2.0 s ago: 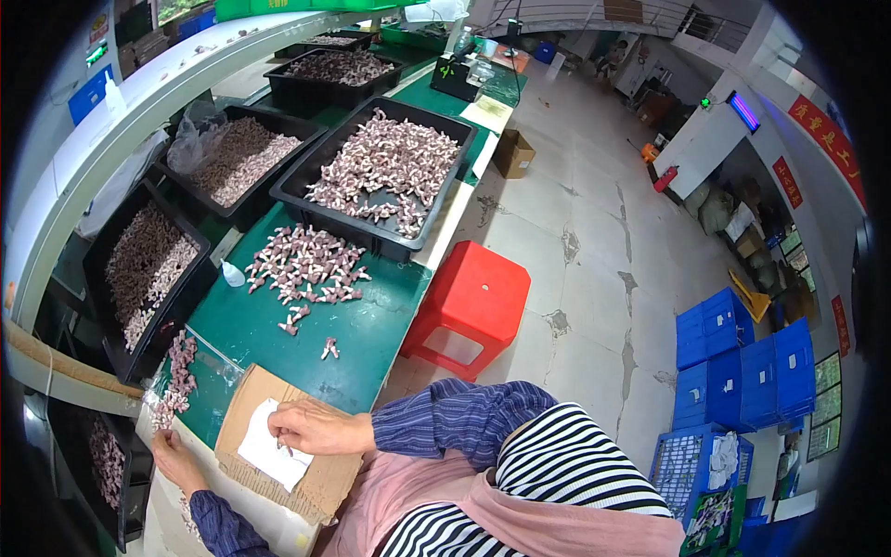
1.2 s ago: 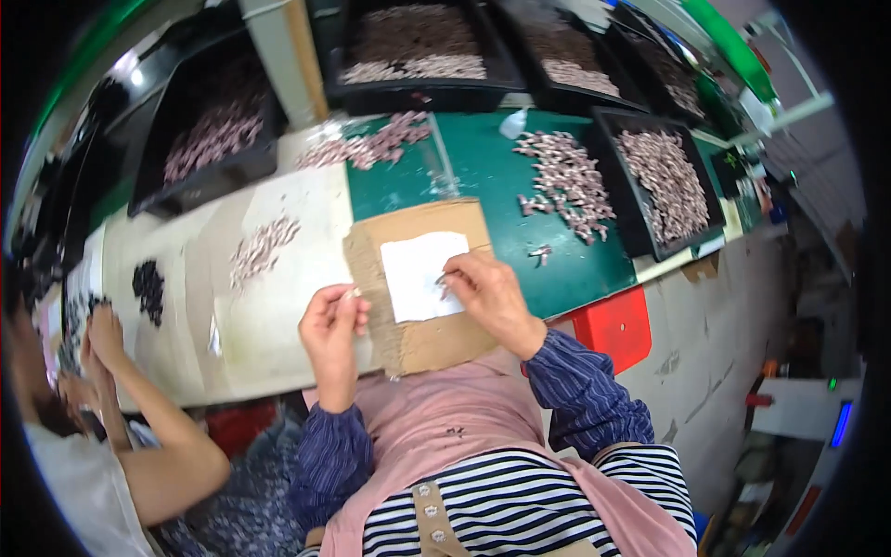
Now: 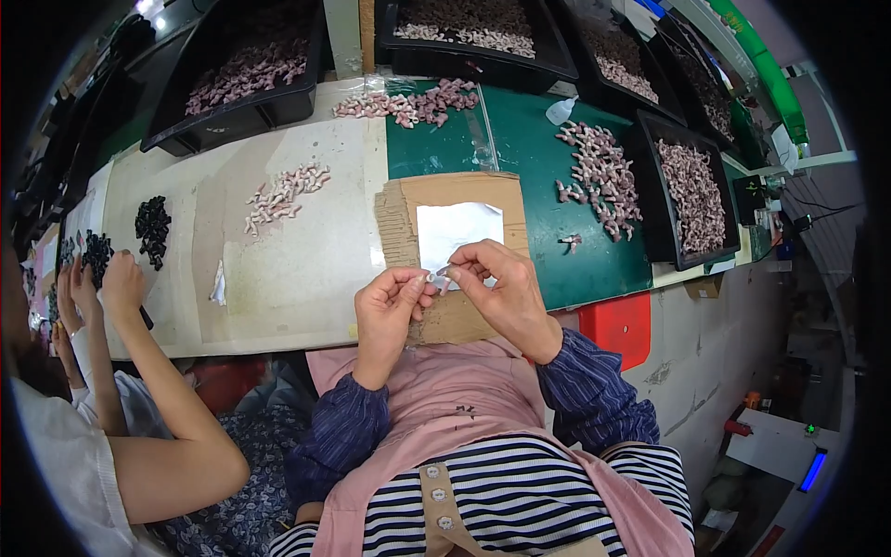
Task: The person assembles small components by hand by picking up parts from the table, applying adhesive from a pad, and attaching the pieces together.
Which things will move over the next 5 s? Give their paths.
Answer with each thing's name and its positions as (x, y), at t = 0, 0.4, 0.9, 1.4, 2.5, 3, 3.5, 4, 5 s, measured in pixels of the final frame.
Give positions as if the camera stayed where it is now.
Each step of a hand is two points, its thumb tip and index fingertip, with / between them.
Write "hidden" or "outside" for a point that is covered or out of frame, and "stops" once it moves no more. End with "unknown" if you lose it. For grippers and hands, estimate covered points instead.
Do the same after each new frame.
small mauve figurine body: (444, 274) (438, 285) (444, 283) (554, 231) (583, 233) (598, 220) hidden hidden hidden
small mauve figurine body: hidden hidden hidden hidden hidden hidden hidden (488, 143) (461, 257)
left hand: (420, 277)/(427, 275) (423, 281)/(422, 285) (428, 285)/(426, 283) (457, 282)/(460, 269) (398, 282)/(403, 272) (359, 272)/(362, 260) (361, 271)/(363, 259) (287, 216)/(287, 206) (389, 278)/(389, 273)
right hand: (455, 272)/(456, 260) (447, 284)/(448, 274) (456, 284)/(456, 281) (560, 238)/(566, 233) (586, 237)/(588, 236) (599, 226)/(604, 224) (444, 133)/(432, 119) (496, 142)/(490, 135) (474, 258)/(474, 252)

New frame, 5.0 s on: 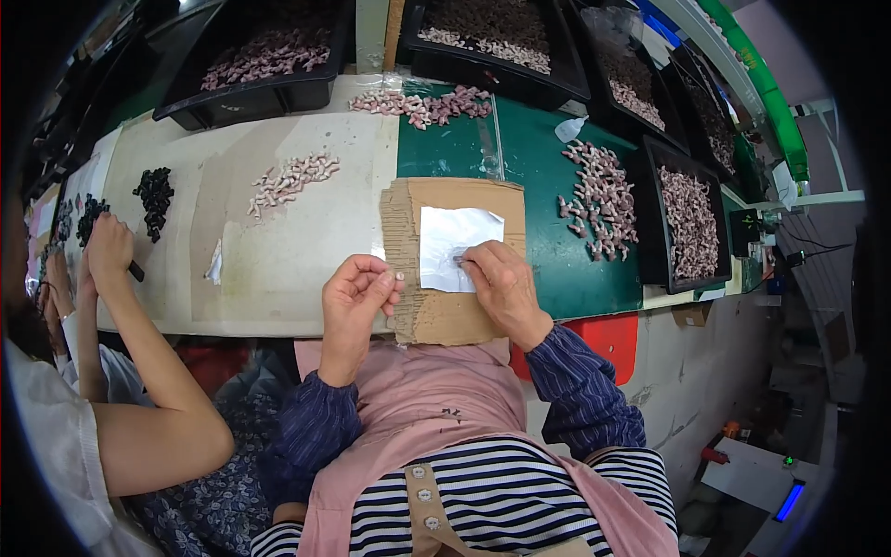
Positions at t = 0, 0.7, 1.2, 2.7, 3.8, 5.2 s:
small mauve figurine body: (459, 260) (452, 263) (435, 276) (465, 263) (468, 256) (438, 285)
small pale pink figurine limb: (398, 277) (420, 285) (427, 284) (460, 274) (467, 269) (435, 301)
left hand: (387, 274)/(388, 269) (412, 285)/(413, 278) (419, 289)/(419, 284) (328, 203)/(326, 194) (336, 192)/(343, 182) (423, 287)/(419, 277)
right hand: (472, 263)/(472, 257) (461, 272)/(463, 264) (444, 286)/(447, 279) (472, 266)/(471, 255) (475, 255)/(476, 251) (445, 290)/(446, 276)

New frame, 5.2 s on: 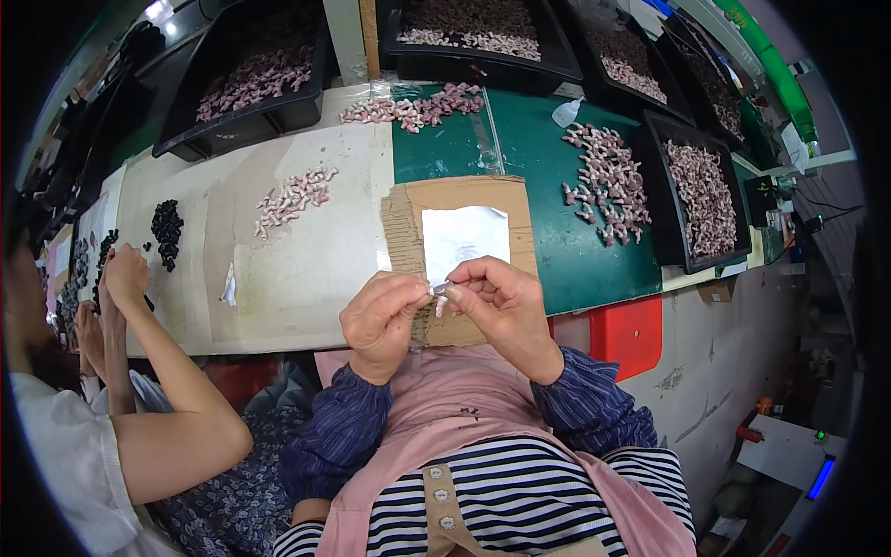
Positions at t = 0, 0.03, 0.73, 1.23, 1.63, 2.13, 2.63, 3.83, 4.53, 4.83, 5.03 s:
small mauve figurine body: (441, 288) (441, 288) (461, 275) (476, 269) (475, 268) (477, 267) (448, 272) (449, 298) (576, 232) hidden hidden
small pale pink figurine limb: (440, 305) (440, 306) (459, 289) (473, 282) (473, 281) (475, 280) (450, 286) (443, 314) hidden hidden hidden
small pale pink figurine limb: (429, 291) (428, 291) hidden hidden (350, 141) stops
small pale pink figurine limb: hidden hidden hidden hidden hidden (372, 136) (423, 266) (438, 300) hidden hidden hidden
small pale pink figurine limb: hidden hidden hidden hidden hidden hidden hidden hidden (397, 281) (365, 277) (368, 281)
left hand: (427, 292)/(421, 282) (428, 294)/(422, 285) (325, 135)/(327, 138) (341, 138)/(340, 135) (354, 131)/(351, 126) (386, 139)/(383, 139) (421, 270)/(419, 257) (442, 300)/(439, 299) (388, 276)/(393, 269) (352, 268)/(358, 276) (353, 271)/(358, 282)
right hand: (449, 293)/(450, 279) (450, 294)/(450, 279) (470, 277)/(469, 266) (483, 273)/(485, 265) (484, 271)/(484, 263) (485, 270)/(485, 259) (460, 271)/(458, 261) (460, 299)/(462, 290) (580, 244)/(583, 236) (539, 176)/(538, 169) (497, 106)/(489, 97)

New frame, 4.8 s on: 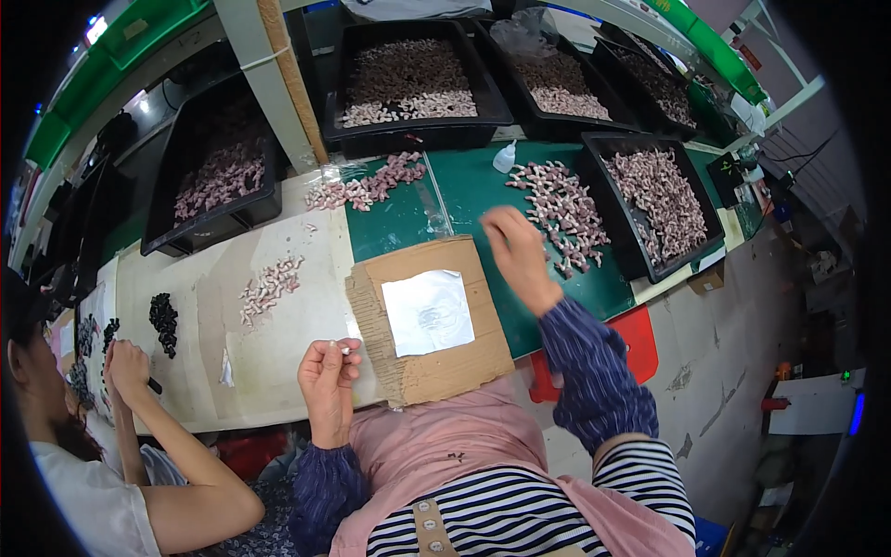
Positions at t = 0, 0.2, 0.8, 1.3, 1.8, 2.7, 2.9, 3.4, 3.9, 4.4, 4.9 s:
small pale pink figurine limb: (344, 350) (347, 352) (350, 352) (362, 356) (377, 359) (399, 353) (400, 354) (405, 352) (404, 358) (432, 335) (427, 340)
small mauve figurine body: hidden hidden (454, 223) (454, 300) (445, 311) (436, 315) (433, 318) (411, 343) (406, 347) (433, 323) (430, 329)
left hand: (332, 343)/(338, 349) (333, 345)/(339, 354) (335, 346)/(343, 350) (351, 354)/(354, 351) (367, 356)/(369, 353) (394, 357)/(397, 349) (396, 355)/(400, 349) (400, 358)/(401, 350) (398, 355)/(396, 352) (298, 253)/(300, 244) (313, 228)/(311, 225)
right hand: (491, 228)/(488, 222) (445, 167)/(436, 159) (451, 223)/(449, 220) (461, 303)/(457, 290) (452, 315)/(453, 311) (445, 322)/(442, 319) (446, 324)/(443, 320) (419, 352)/(420, 344) (411, 356)/(412, 348) (438, 326)/(436, 318) (436, 331)/(432, 324)

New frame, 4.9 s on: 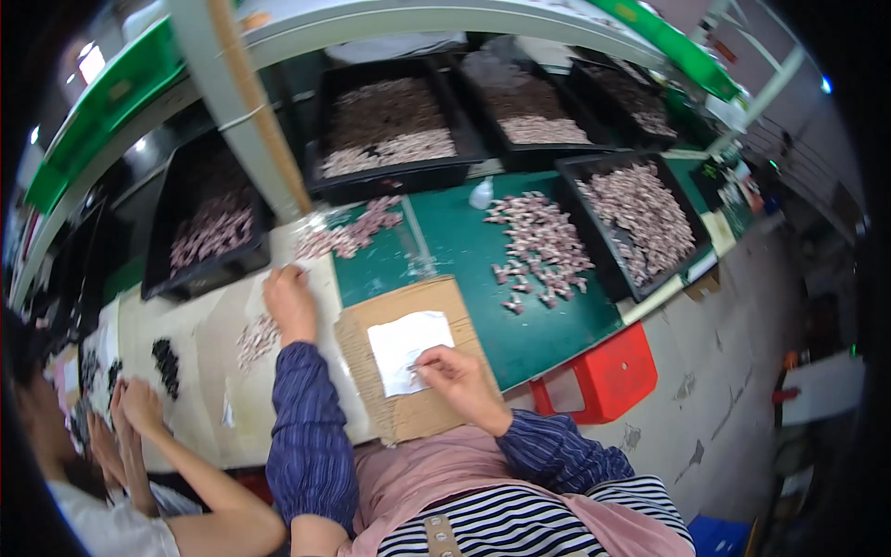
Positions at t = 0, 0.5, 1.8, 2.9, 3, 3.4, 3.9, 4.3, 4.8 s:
small pale pink figurine limb: (414, 379) (431, 365) hidden (402, 389) (403, 394) (401, 399) (389, 405) (397, 411) (429, 410)
small mauve figurine body: (415, 368) (432, 354) (412, 342) (401, 376) (401, 380) (399, 386) (390, 394) (397, 400) (429, 397)
small pale pink figurine limb: hidden (358, 352) (366, 378) (389, 383) (391, 385) (394, 390) (383, 395) (390, 401) (423, 399)
left hand: (299, 276)/(298, 273) (357, 360)/(356, 357) (360, 376)/(361, 375) (380, 386)/(377, 379) (383, 388)/(380, 382) (390, 389)/(385, 384) (375, 395)/(377, 392) (388, 396)/(387, 401) (421, 402)/(422, 392)
right hand: (421, 369)/(417, 363) (440, 357)/(435, 349) (427, 357)/(420, 350) (410, 376)/(407, 364) (410, 380)/(408, 368) (408, 387)/(405, 379) (396, 391)/(393, 387) (399, 397)/(401, 401) (435, 393)/(431, 394)

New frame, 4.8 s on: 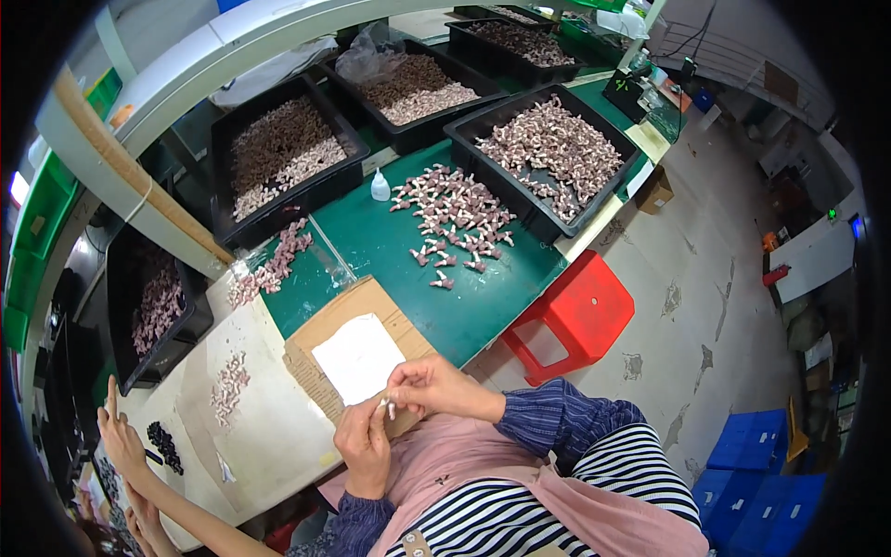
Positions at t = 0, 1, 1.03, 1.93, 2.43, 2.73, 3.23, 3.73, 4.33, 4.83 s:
small mauve figurine body: hidden hidden hidden (358, 301) (374, 344) (370, 356) (369, 360) (360, 378) (355, 396) (372, 360)
small pale pink figurine limb: hidden hidden hidden hidden hidden (304, 403) (340, 405) (355, 401) (358, 403) (373, 371)
left hand: (381, 405)/(378, 395) (312, 412)/(312, 404) (312, 412)/(312, 404) (256, 383)/(252, 383) (269, 399)/(263, 388) (289, 403)/(286, 396) (333, 410)/(332, 403) (353, 407)/(351, 400) (358, 408)/(353, 406) (268, 300)/(267, 294)
right hand: (390, 393)/(389, 395) (337, 233)/(329, 226) (332, 235)/(324, 228) (358, 293)/(351, 292) (379, 344)/(373, 338) (380, 354)/(374, 350) (381, 359)/(375, 357) (370, 379)/(367, 373) (366, 396)/(363, 390) (379, 363)/(374, 354)

